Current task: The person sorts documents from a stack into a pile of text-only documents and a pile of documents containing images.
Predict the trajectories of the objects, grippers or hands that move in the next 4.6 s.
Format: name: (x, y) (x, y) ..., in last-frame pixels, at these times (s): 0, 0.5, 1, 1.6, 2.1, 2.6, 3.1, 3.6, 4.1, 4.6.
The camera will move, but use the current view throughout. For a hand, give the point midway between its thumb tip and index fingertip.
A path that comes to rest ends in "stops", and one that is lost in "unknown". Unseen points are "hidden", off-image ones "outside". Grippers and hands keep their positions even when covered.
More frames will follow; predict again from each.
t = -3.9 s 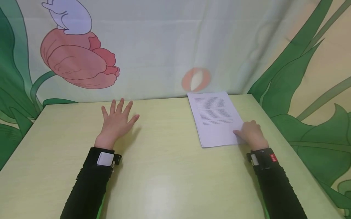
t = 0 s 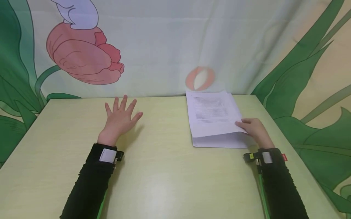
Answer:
stapled printed document: (213, 114) (210, 106) (186, 110) (166, 121) (147, 118) (130, 113) (119, 123) (113, 127) stops
right hand: (236, 121) (232, 113) (214, 117) (193, 117) (169, 125) (151, 122) (144, 131) (140, 138) stops

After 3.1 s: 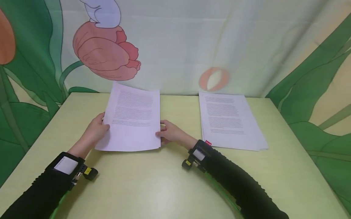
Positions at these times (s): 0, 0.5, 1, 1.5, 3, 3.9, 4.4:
stapled printed document: (133, 119) (127, 122) stops
left hand: (109, 117) (102, 119) (105, 122) (117, 128) (127, 130) unknown
right hand: (157, 128) (152, 134) (151, 138) (151, 136) (242, 128) (242, 126) (245, 124)

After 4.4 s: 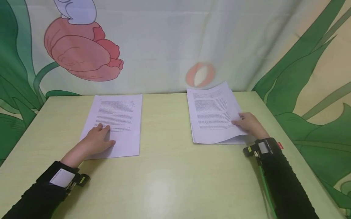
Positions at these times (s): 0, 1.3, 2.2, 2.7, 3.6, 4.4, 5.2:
stapled printed document: (214, 114) (189, 102) (161, 105) (163, 105) (168, 122) stops
right hand: (233, 118) (211, 110) (188, 112) (183, 111) (191, 116) (185, 123) (184, 130)

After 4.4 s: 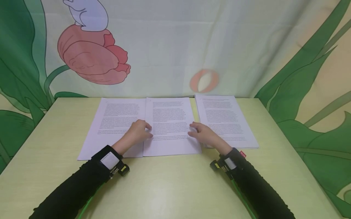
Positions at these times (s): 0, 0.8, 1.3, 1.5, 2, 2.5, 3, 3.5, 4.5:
stapled printed document: (223, 120) (223, 120) (223, 120) (223, 120) (223, 120) (222, 120) (223, 120) (224, 115) (227, 106)
left hand: (152, 131) (155, 135) (164, 135) (165, 137) (165, 137) unknown
right hand: (189, 128) (187, 134) (201, 124) (224, 124) (239, 135) (241, 133) (243, 136) unknown

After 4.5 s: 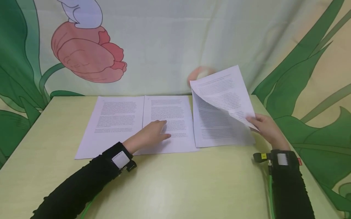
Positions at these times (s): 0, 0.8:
stapled printed document: (224, 103) (181, 103)
left hand: (168, 127) (164, 105)
right hand: (242, 117) (211, 114)

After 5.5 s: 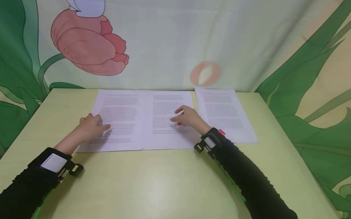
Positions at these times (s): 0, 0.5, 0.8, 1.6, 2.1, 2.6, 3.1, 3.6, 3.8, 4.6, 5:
stapled printed document: (223, 114) (223, 114) (222, 115) (224, 112) (217, 99) (189, 89) (175, 87) (163, 101) (165, 105) (173, 121) (173, 119)
left hand: (108, 122) (120, 118) (122, 120) (124, 124) (125, 124) (136, 117) (148, 98) (155, 107) (156, 108) (155, 114) (152, 115)
right hand: (174, 117) (235, 123) (242, 130) (249, 125) (241, 117) (220, 109) (207, 108) (194, 115) (187, 116) (195, 118) (195, 122)

